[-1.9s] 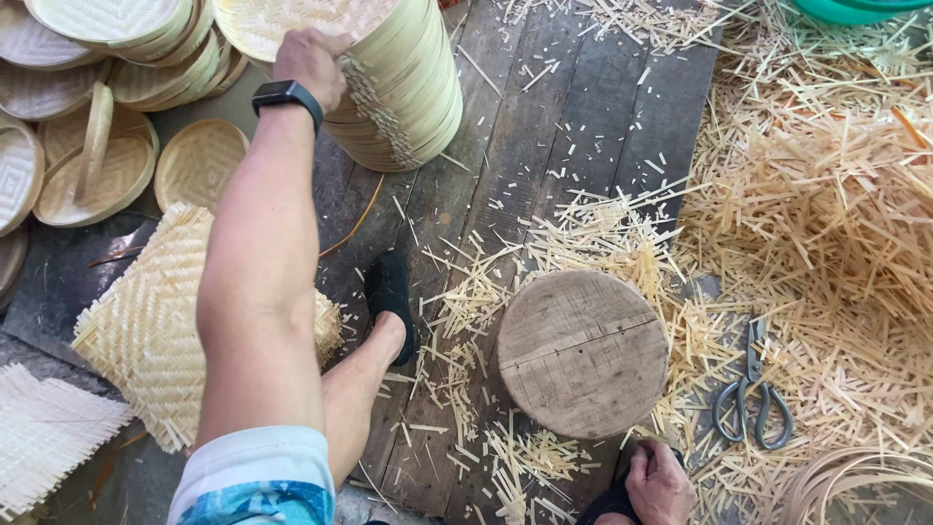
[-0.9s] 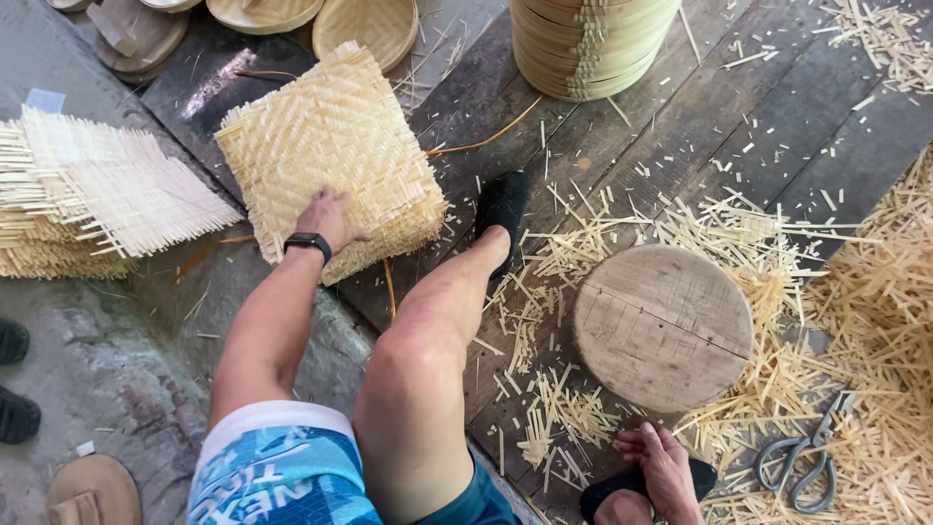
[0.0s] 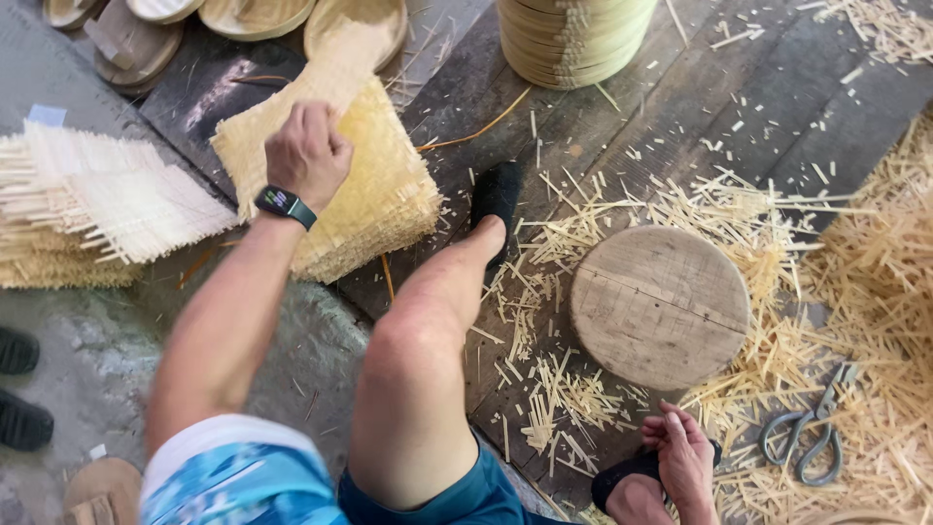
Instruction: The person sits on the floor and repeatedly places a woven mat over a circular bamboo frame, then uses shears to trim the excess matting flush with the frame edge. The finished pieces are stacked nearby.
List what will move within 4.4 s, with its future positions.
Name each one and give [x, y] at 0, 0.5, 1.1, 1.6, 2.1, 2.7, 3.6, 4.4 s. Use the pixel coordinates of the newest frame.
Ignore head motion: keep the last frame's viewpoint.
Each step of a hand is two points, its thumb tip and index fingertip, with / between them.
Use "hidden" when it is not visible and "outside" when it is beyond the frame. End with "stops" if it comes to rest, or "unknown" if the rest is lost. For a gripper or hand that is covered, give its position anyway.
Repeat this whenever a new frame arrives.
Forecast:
square woven bamboo mat: [332, 85] [654, 332] [635, 313] [692, 365] [642, 316] [624, 299] [626, 313] [626, 313]
thin bamboo hoop: hidden hidden hidden hidden hidden outside [747, 367] [685, 316]
left hand: [332, 131]/[328, 118] [610, 418]/[614, 405] [572, 283]/[549, 267] [637, 403]/[644, 399] [572, 285]/[558, 271] [571, 270]/[556, 234] [652, 244]/[659, 272] [584, 229]/[598, 243]
right hand: [673, 413]/[660, 404] [714, 393]/[706, 385] [666, 355]/[719, 348] [616, 359]/[640, 334] [620, 360]/[647, 326] outside outside [824, 394]/[821, 366]

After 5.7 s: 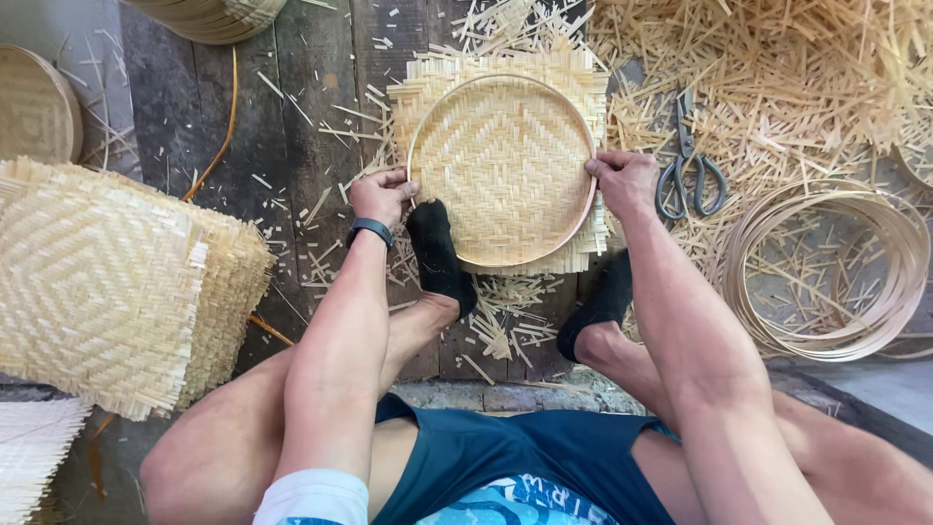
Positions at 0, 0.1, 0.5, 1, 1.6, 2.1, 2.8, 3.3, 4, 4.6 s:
square woven bamboo mat: [501, 165] [501, 165] [501, 165] [528, 167] [514, 200] [509, 196] [504, 174] [505, 177] [569, 113] [570, 173]
thin bamboo hoop: [501, 171] [503, 176] [506, 177] [525, 170] [514, 196] [510, 196] [504, 182] [505, 185] [532, 202] [481, 194]
round wooden mold block: hidden hidden hidden hidden hidden hidden hidden hidden [532, 202] [482, 193]
dark metal shears: [688, 165] [688, 165] [688, 165] [688, 165] [688, 165] [688, 165] [688, 165] [688, 165] [688, 165] [638, 224]
left hand: [416, 187]/[405, 176] [417, 187]/[408, 178] [422, 192]/[413, 183] [506, 80]/[509, 75] [498, 104]/[483, 129] [471, 101]/[459, 124] [393, 152]/[383, 148] [416, 144]/[430, 151] [463, 165]/[441, 157] [538, 202]/[495, 147]
right hand: [588, 164]/[598, 154] [589, 167]/[598, 157] [591, 175]/[601, 164] [476, 270]/[476, 216] [534, 93]/[534, 105] [571, 114]/[566, 136] [749, 139]/[764, 167] [617, 150]/[594, 164] [638, 196]/[632, 203] [623, 239]/[643, 237]

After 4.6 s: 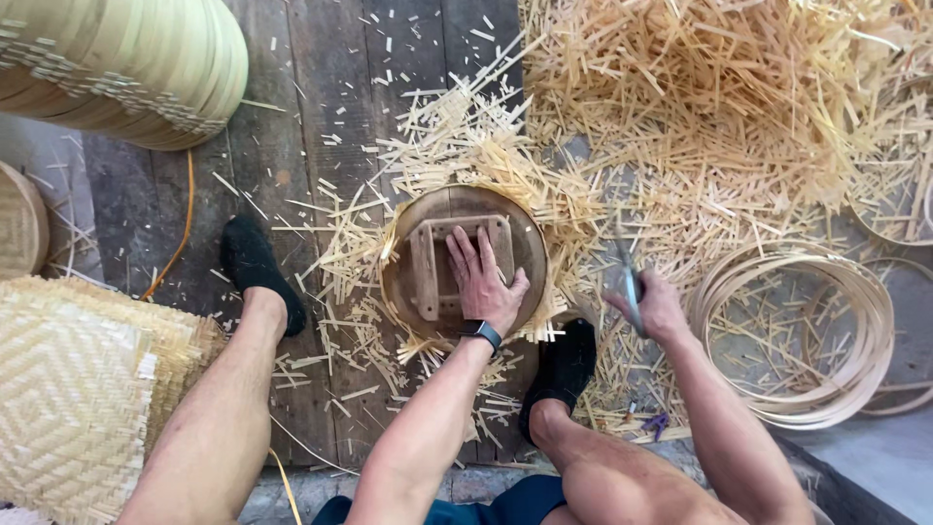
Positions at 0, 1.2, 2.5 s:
square woven bamboo mat: [551, 241] [485, 172] [464, 185]
dark metal shears: [630, 280] [560, 231] [554, 233]
left hand: [522, 270]/[473, 222] [509, 304]/[499, 239] [523, 302]/[483, 248]
right hand: [615, 298]/[636, 293] [573, 247]/[594, 230] [568, 247]/[589, 227]

